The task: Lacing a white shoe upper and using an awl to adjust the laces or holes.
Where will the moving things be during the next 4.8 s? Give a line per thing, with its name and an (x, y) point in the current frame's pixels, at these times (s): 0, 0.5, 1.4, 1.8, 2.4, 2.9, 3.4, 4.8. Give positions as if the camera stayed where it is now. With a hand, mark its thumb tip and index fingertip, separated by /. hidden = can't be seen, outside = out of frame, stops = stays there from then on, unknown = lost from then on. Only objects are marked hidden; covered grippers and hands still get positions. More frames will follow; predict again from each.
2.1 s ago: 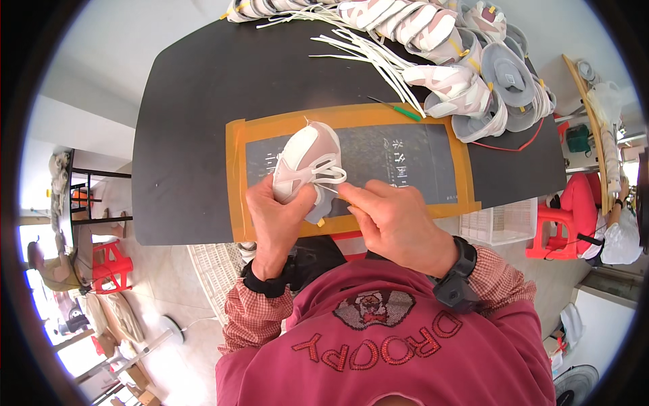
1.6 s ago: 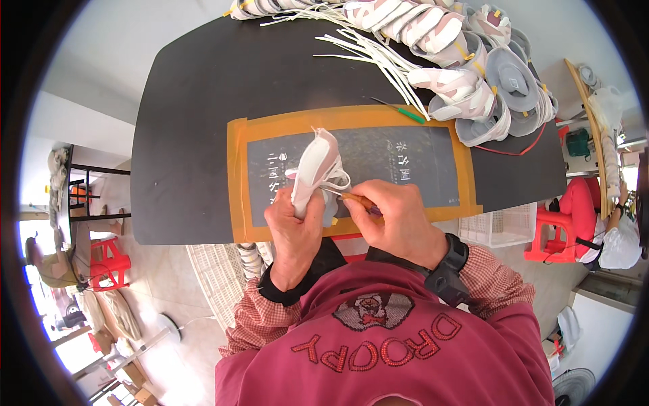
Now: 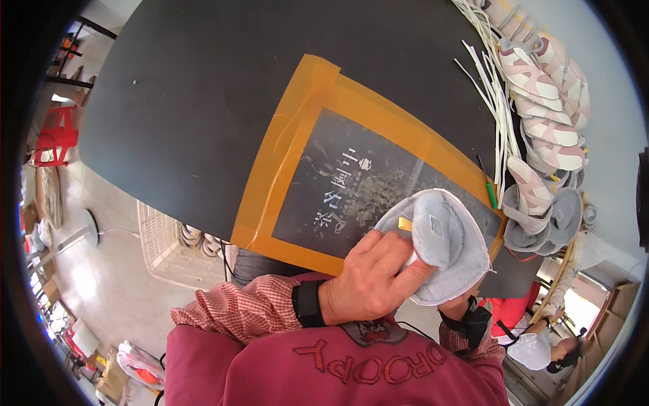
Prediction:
white and pink shoe upper: (441, 244) (438, 235) (425, 215) (432, 245) (436, 275) (427, 295) (422, 303) (401, 305)
left hand: (413, 272)/(433, 248) (417, 272)/(436, 245) (414, 257)/(419, 235) (410, 292)/(428, 265) (411, 321)/(428, 296) (415, 339)/(424, 322) (419, 344)/(429, 331) (406, 345)/(417, 331)
right hand: (423, 272)/(440, 238) (435, 259)/(441, 238) (426, 256)/(425, 243) (431, 273)/(429, 257) (433, 298)/(427, 262) (424, 322)/(418, 314) (425, 318)/(427, 309) (409, 328)/(431, 282)

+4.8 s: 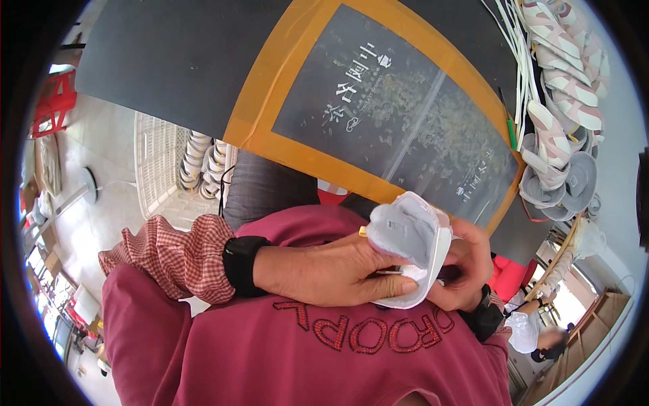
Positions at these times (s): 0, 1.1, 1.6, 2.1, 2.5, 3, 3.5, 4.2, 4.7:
white and pink shoe upper: (411, 244) (328, 146) (312, 133) (312, 140) (334, 152) (334, 153) (335, 153) (334, 153) (327, 138)
awl with orange handle: hidden (363, 206) (357, 203) (401, 228) (354, 208) (370, 189) (374, 175) (371, 175) (380, 212)
white shoelace: hidden (359, 165) (336, 155) (339, 146) (361, 162) (360, 157) (368, 155) (369, 154) (355, 157)
left hand: (415, 290)/(425, 276) (338, 188)/(345, 159) (314, 161)/(320, 133) (298, 168)/(329, 135) (317, 182)/(339, 143) (324, 180)/(342, 139) (330, 189)/(344, 154) (338, 182)/(345, 155) (330, 168)/(336, 143)
right hand: (416, 274)/(444, 222) (354, 212)/(376, 189) (364, 223)/(368, 199) (394, 229)/(401, 204) (339, 213)/(348, 188) (355, 200)/(362, 181) (364, 185)/(368, 167) (362, 184)/(368, 166) (381, 219)/(383, 202)

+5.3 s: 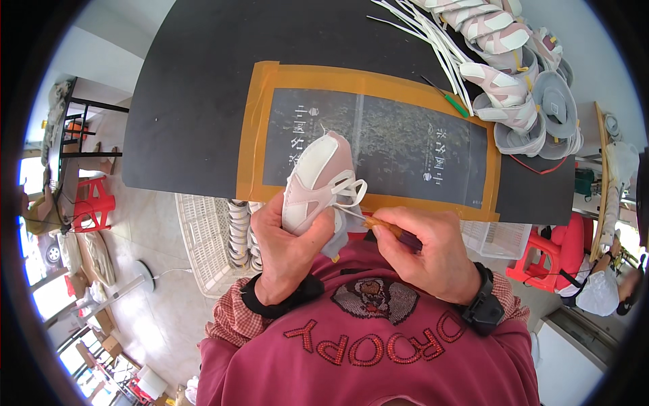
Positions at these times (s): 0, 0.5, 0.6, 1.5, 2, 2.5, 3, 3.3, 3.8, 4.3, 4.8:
white and pink shoe upper: (318, 185) (337, 193) (353, 194) (431, 240) (422, 242) (425, 257) (367, 223) (342, 220) (303, 200) (306, 189) (313, 192)
awl with orange handle: (379, 224) (391, 223) (401, 226) hidden hidden hidden (397, 243) (392, 245) (374, 232) (356, 220) (361, 224)
white shoelace: (347, 190) (368, 192) (382, 194) hidden hidden hidden (388, 220) (366, 219) (319, 186) (328, 184) (337, 188)
left hand: (329, 209)/(325, 190) (304, 200)/(333, 195) (325, 214)/(349, 204) (418, 279)/(419, 260) (415, 280)/(408, 263) (417, 293)/(413, 277) (365, 227)/(364, 223) (332, 215)/(334, 214) (265, 185)/(311, 172) (305, 203)/(303, 171) (315, 198)/(325, 163)
right hand: (383, 230)/(379, 217) (393, 225)/(390, 213) (402, 229)/(401, 220) (435, 265)/(432, 249) (429, 272)/(421, 257) (426, 279)/(414, 262) (397, 247)/(395, 232) (390, 250)/(398, 238) (362, 244)/(352, 233) (340, 237)/(344, 221) (349, 239)/(345, 220)

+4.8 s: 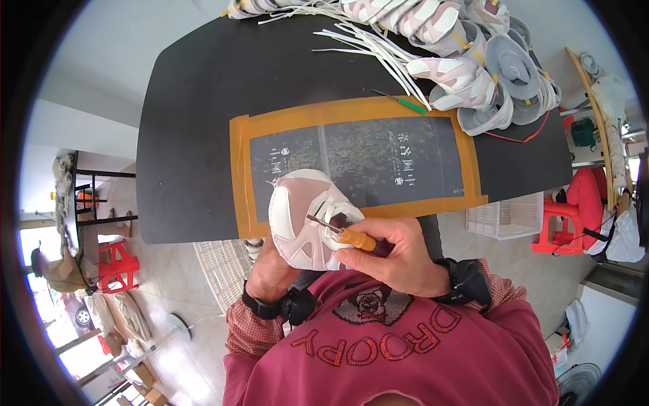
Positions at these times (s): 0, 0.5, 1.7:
awl with orange handle: (353, 238) (355, 229) (336, 200)
left hand: (310, 224)/(316, 191) (319, 231)/(311, 206) (321, 239)/(317, 223)
right hand: (344, 253)/(339, 237) (345, 244)/(342, 225) (335, 221)/(339, 224)

